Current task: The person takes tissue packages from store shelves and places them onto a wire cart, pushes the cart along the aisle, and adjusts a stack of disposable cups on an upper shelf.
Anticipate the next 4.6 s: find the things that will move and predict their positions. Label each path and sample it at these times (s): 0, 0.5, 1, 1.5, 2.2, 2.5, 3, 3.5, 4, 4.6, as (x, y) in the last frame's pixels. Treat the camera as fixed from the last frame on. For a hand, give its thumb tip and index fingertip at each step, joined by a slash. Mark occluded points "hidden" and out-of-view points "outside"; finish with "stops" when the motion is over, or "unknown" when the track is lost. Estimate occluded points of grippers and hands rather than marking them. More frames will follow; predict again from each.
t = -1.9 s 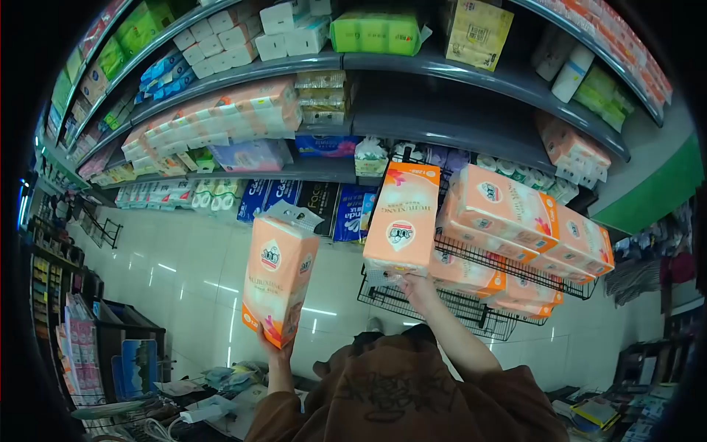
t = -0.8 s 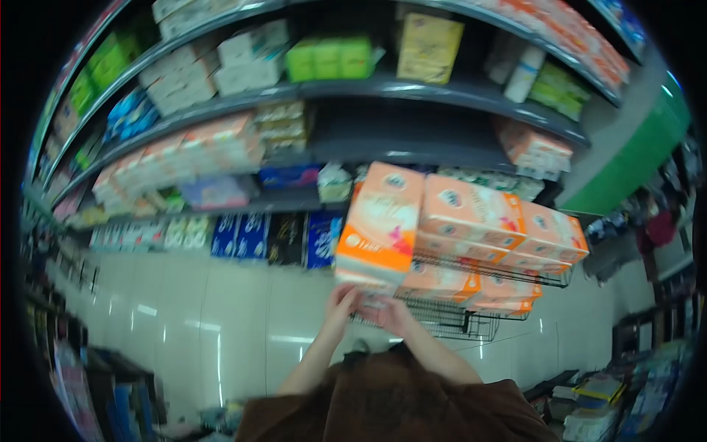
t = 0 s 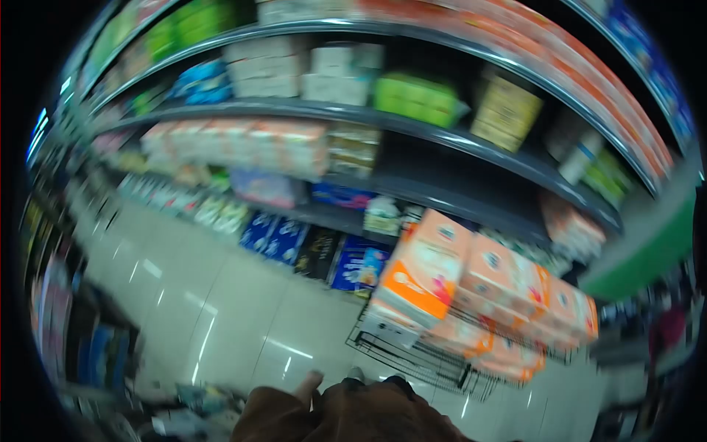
black wire cart: (453, 343) (453, 343) (453, 343) (453, 343) (405, 310) (410, 297) (375, 314) hidden hidden (311, 305)
left hand: (326, 376)/(323, 374) (326, 380)/(325, 383) (305, 401)/(303, 401) (266, 382)/(268, 383) (232, 348)/(231, 346) (223, 284)/(225, 287) (223, 302)/(226, 305) (191, 316)/(195, 322) (174, 295)/(179, 299) (161, 260)/(164, 262)
right hand: (426, 422)/(426, 417) (422, 374)/(421, 373) (385, 368)/(382, 364) (345, 232)/(350, 218) (369, 224)/(394, 216) (391, 222)/(400, 225) (371, 231)/(380, 238) (279, 215)/(291, 221) (264, 222)/(278, 230) (278, 228)/(285, 248)

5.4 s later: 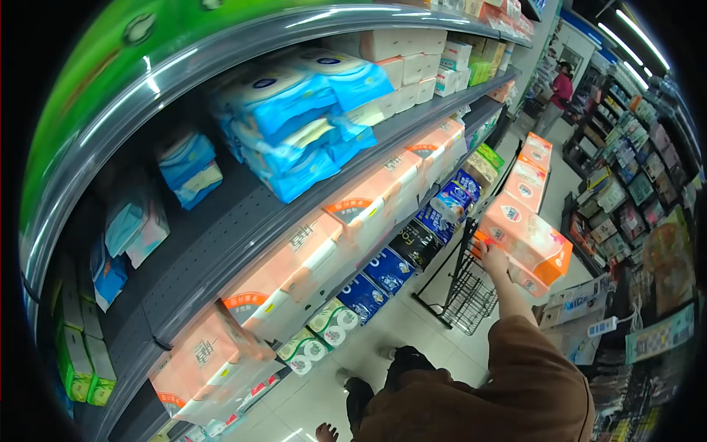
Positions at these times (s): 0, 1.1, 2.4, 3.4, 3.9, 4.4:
black wire cart: (486, 271) (429, 373) outside outside outside outside
left hand: (327, 424)/(326, 422) outside outside outside outside outside
right hand: (481, 244)/(487, 250) (385, 428)/(393, 429) outside unknown

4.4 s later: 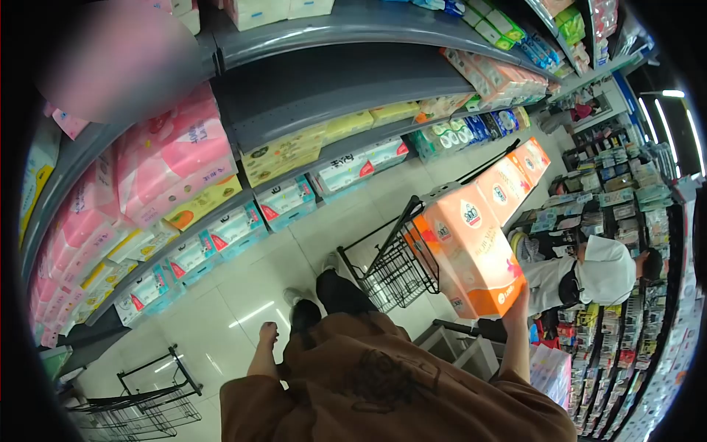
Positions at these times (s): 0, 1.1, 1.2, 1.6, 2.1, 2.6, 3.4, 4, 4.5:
peach and orange tissue package: (473, 250) (357, 141) (301, 99) (250, 101) (250, 101) (250, 101) (250, 101) hidden hidden
peach and orange tissue package: (440, 271) (440, 271) (440, 271) (440, 271) (440, 271) (446, 261) (422, 214) (288, 127) (248, 97)
left hand: (274, 322)/(275, 323) (266, 325)/(267, 324) (262, 336)/(263, 336) (288, 386)/(290, 385) (252, 322)/(250, 321) (349, 231)/(352, 230) (453, 267)/(433, 238) (303, 158)/(288, 147) (246, 118)/(245, 117)
right hand: (524, 281)/(521, 276) (443, 155)/(422, 142) (357, 106)/(338, 101) (258, 179)/(247, 177) (403, 279)/(390, 273) (505, 285)/(499, 283) (496, 257)/(481, 246) (448, 242)/(439, 213) (504, 247)/(503, 240)

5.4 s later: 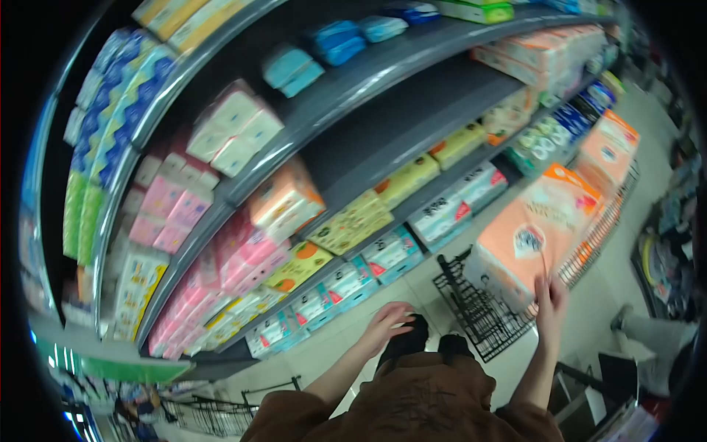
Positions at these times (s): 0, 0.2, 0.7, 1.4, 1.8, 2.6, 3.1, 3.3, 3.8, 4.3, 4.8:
black wire cart: (519, 282) (519, 282) (519, 282) (519, 282) (519, 282) (519, 282) (519, 282) (519, 282) (484, 237) (528, 239) (564, 211)
peach and orange tissue package: (536, 234) (478, 261) (367, 191) (334, 175) (334, 175) (334, 175) hidden hidden hidden hidden hidden
peach and orange tissue package: hidden (557, 231) (557, 231) (553, 230) (547, 233) (360, 222) (331, 170) stops
left hand: (398, 310)/(407, 307) (409, 307)/(426, 297) (352, 230)/(360, 222) (362, 223)/(357, 212) (388, 311)/(394, 314) (129, 342)/(137, 347) (190, 319)/(202, 316) (283, 305)/(290, 306) (377, 269)/(383, 269) (454, 293)/(455, 267) (490, 269)/(490, 247)
right hand: (540, 279)/(540, 294) (496, 328)/(500, 335) (493, 309)/(492, 313) (555, 263)/(551, 280) (559, 272)/(555, 264) (401, 246)/(406, 252) (338, 147)/(340, 150) (348, 158)/(353, 152) (507, 276)/(519, 264) (541, 299)/(552, 296) (564, 277)/(572, 274)

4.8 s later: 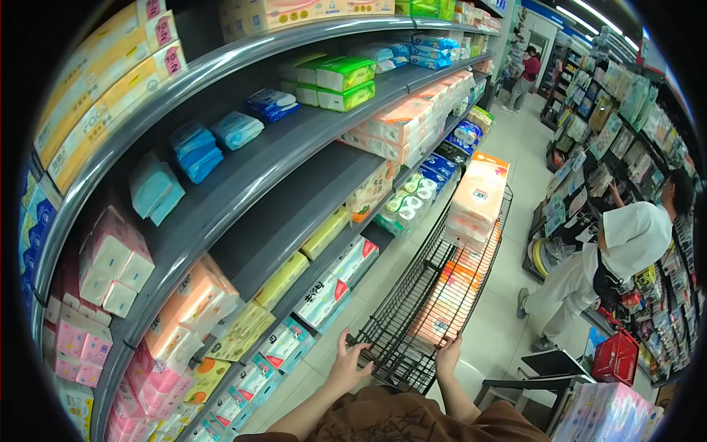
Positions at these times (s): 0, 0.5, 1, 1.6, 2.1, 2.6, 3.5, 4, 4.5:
black wire cart: (433, 293) (438, 262) (420, 248) (410, 250) (415, 245) stops
peach and orange tissue package: (481, 190) (481, 190) (481, 190) (481, 190) (475, 158) (468, 217) (304, 269) (242, 260) (242, 260)
peach and orange tissue package: (470, 229) (470, 229) (470, 229) (470, 229) (470, 229) (470, 229) (470, 229) (470, 229) (470, 176)
left hand: (373, 364)/(368, 346) (376, 300)/(374, 285) (347, 266)/(342, 257) (333, 259)/(330, 249) (381, 271)/(376, 262) (445, 225)/(451, 231) (322, 318)/(297, 311) (344, 386)/(342, 385) (350, 371)/(350, 372)
right hand: (451, 338)/(458, 331) (451, 295)/(458, 289) (417, 282)/(435, 270) (463, 223)/(469, 223) (469, 182)/(469, 181) (502, 249)/(505, 236) (345, 261)/(338, 253) (305, 312)/(293, 310) (475, 189)/(475, 198)

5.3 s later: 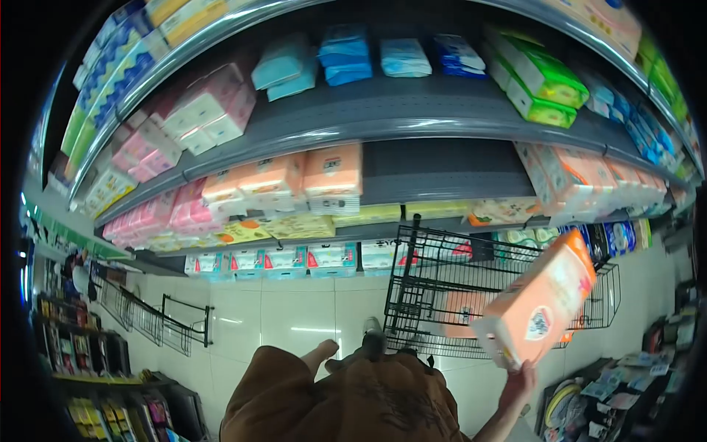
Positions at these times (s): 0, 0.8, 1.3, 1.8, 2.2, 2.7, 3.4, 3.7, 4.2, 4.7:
peach and orange tissue package: (538, 304) (330, 175) (326, 176) (326, 176) (326, 176) hidden hidden hidden hidden hidden
peach and orange tissue package: (466, 313) (466, 313) (466, 313) (466, 313) (466, 313) (466, 313) (486, 313) (486, 313) (491, 312) (495, 312)
left hand: (337, 351)/(335, 351) (298, 379)/(300, 380) (321, 328)/(321, 328) (370, 329)/(370, 330) (348, 342)/(347, 339) (364, 385)/(362, 384) (427, 315)/(426, 319) (427, 315)/(425, 316) (431, 318)/(438, 323) (431, 316)/(429, 315)
right hand: (531, 361)/(528, 348) (348, 180)/(345, 182) (369, 340)/(365, 334) (424, 425)/(421, 424) (481, 378)/(484, 374) (510, 326)/(521, 323) (480, 429)/(481, 428) (479, 428)/(479, 427) (481, 411)/(480, 409) (489, 401)/(485, 402)

